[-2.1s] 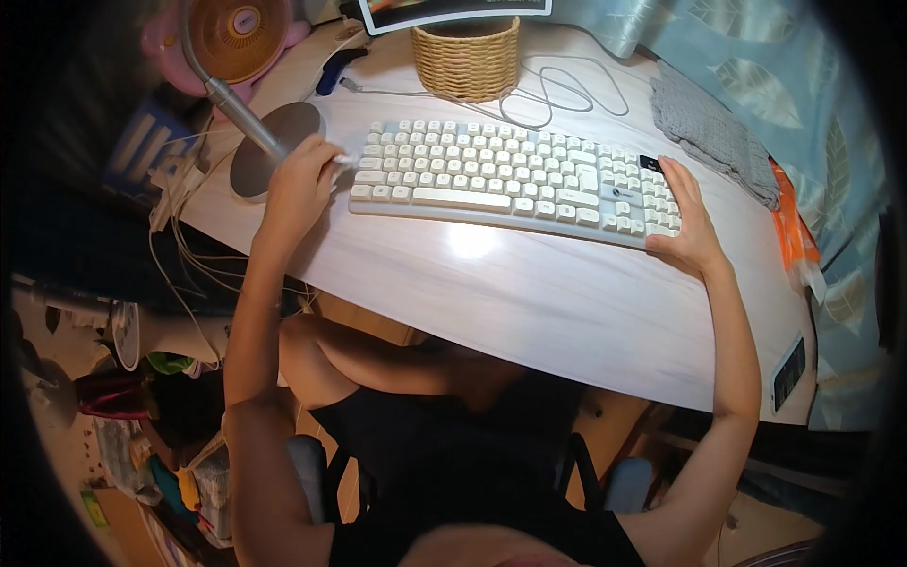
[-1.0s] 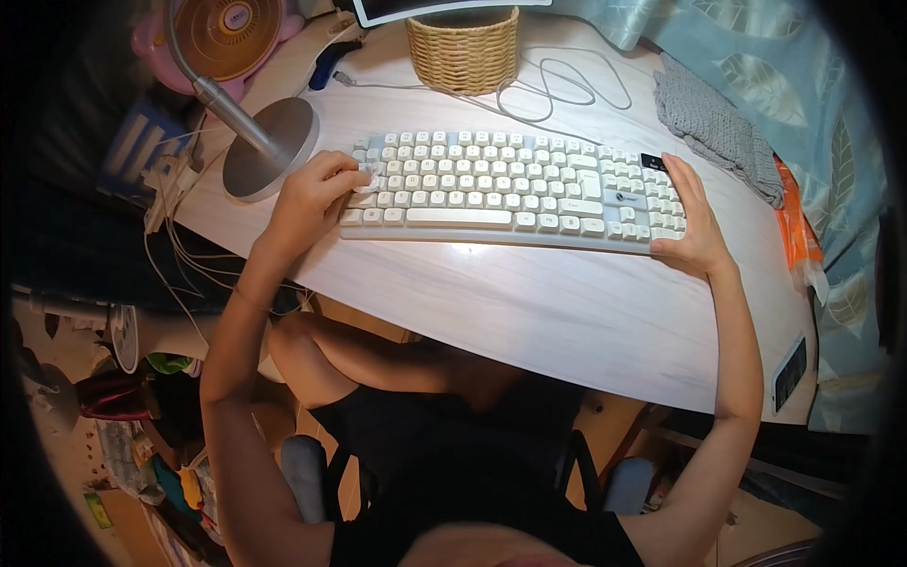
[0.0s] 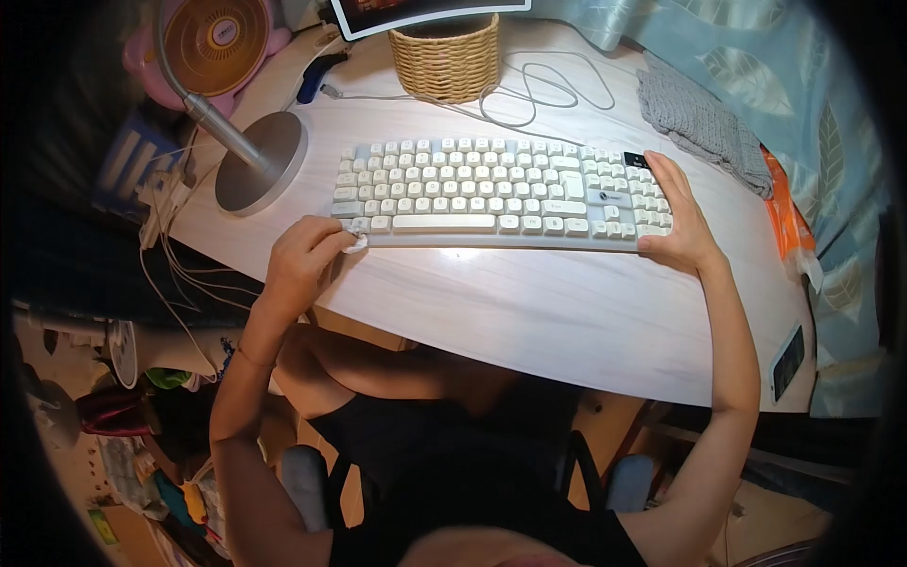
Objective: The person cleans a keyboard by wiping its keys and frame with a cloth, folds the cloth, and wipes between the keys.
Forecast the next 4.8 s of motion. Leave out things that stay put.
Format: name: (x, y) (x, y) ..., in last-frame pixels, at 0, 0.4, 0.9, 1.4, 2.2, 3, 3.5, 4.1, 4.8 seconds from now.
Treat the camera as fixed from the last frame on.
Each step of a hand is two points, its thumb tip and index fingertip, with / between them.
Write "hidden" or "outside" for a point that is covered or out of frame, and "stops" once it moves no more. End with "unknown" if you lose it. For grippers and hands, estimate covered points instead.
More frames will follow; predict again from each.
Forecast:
small white cleaning cloth: (354, 242) (384, 165) (379, 150) (355, 141) (406, 147) (352, 159) (373, 176) (395, 192) (339, 188)
white and grey keyboard: (496, 193) (497, 190) (498, 184) (500, 175) stops
left hand: (339, 245)/(350, 237) (369, 168)/(378, 160) (370, 150)/(373, 144) (345, 139)/(348, 135) (382, 145)/(387, 137) (334, 164)/(344, 154) (356, 176)/(365, 168) (374, 195)/(388, 184) (333, 194)/(336, 181)

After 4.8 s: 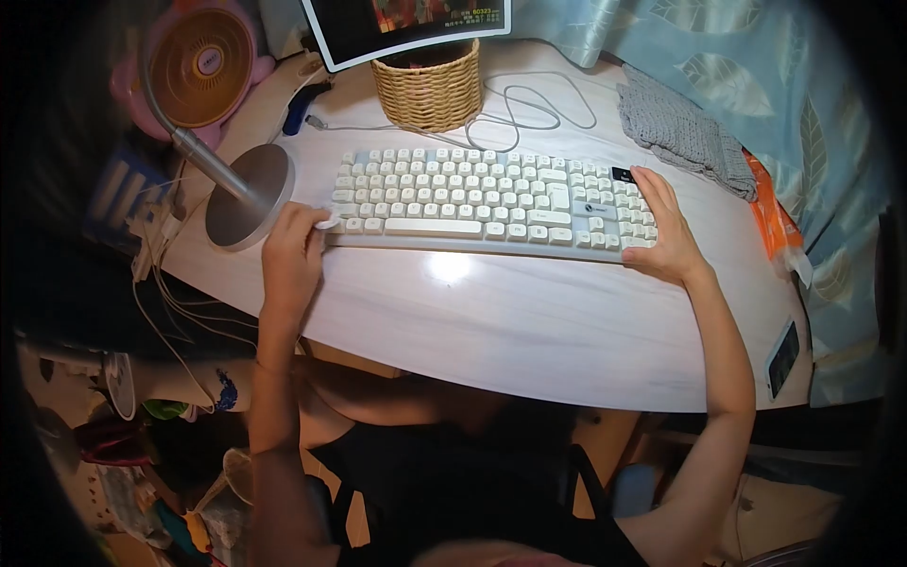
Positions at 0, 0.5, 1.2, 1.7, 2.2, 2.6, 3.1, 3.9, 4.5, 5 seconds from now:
small white cleaning cloth: (329, 223) (348, 242) (342, 237) (468, 242) (363, 237) (411, 207) (603, 255) (572, 183) (571, 193) (572, 180)
white and grey keyboard: (488, 200) (488, 199) (488, 198) (488, 197) (489, 198) (490, 199) (509, 200) (475, 197) (468, 197) (475, 199)
left hand: (322, 228)/(326, 216) (340, 245)/(344, 234) (330, 246)/(336, 234) (459, 255)/(460, 242) (352, 245)/(359, 234) (397, 216)/(410, 197) (569, 266)/(579, 258) (489, 253)/(472, 150) stops
right hand: (623, 256)/(633, 170) (620, 257)/(633, 171) (618, 258)/(633, 172) (620, 257)/(632, 171) (621, 256)/(632, 171) (619, 256)/(633, 171) (608, 292)/(607, 209) (585, 183)/(575, 175) (584, 195)/(574, 185) (584, 179)/(574, 169)

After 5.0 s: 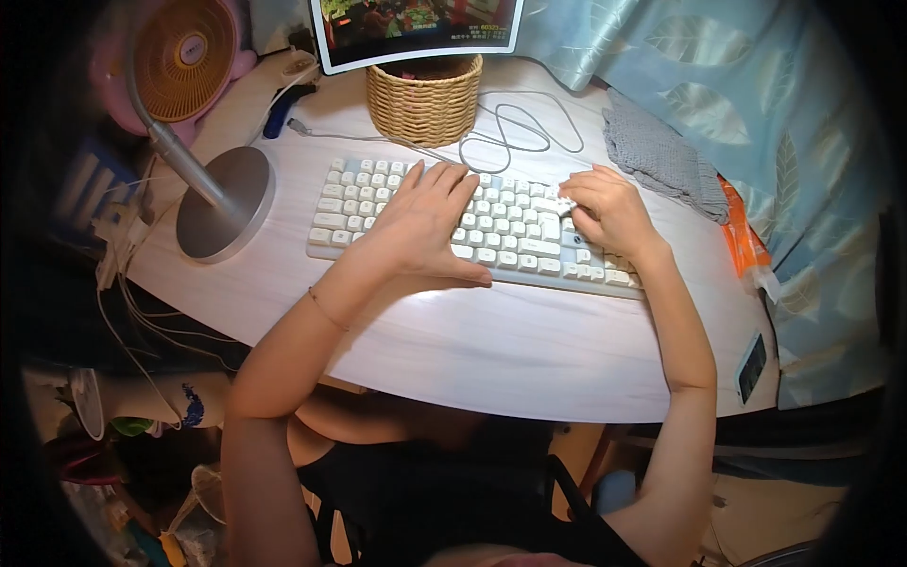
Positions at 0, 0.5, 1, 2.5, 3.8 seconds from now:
small white cleaning cloth: (565, 206) (567, 218) (562, 206) (557, 226) (542, 261)
white and grey keyboard: (478, 224) (482, 225) (485, 226) (473, 223) (460, 229)
right hand: (578, 206)/(568, 195) (577, 218)/(573, 209) (571, 209)/(569, 200) (566, 224)/(558, 213) (553, 255)/(547, 250)

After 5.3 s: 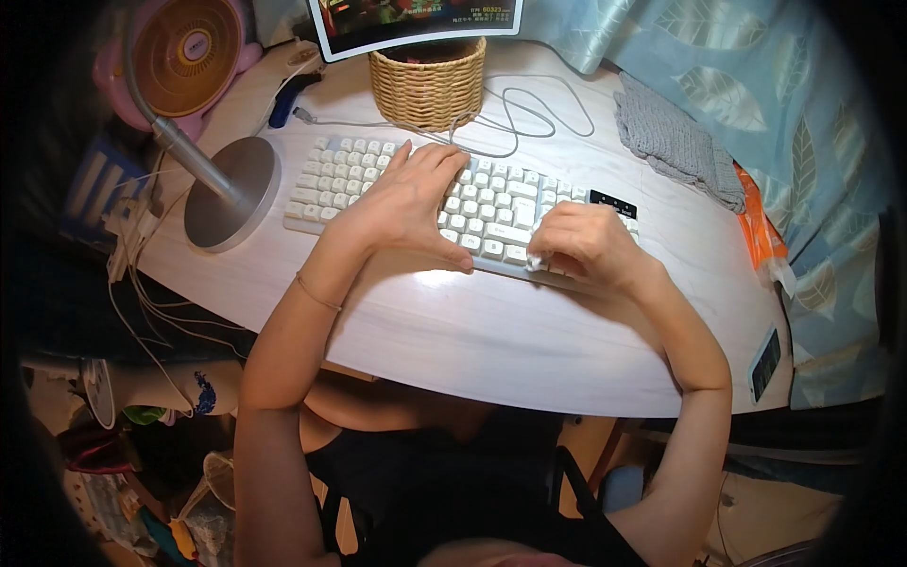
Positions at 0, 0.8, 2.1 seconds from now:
small white cleaning cloth: (537, 261) (563, 215) (564, 210)
left hand: (460, 266)/(463, 153) (460, 264)/(465, 153) (557, 217)/(558, 194)
right hand: (548, 257)/(540, 250) (574, 215)/(553, 197) (563, 225)/(562, 192)

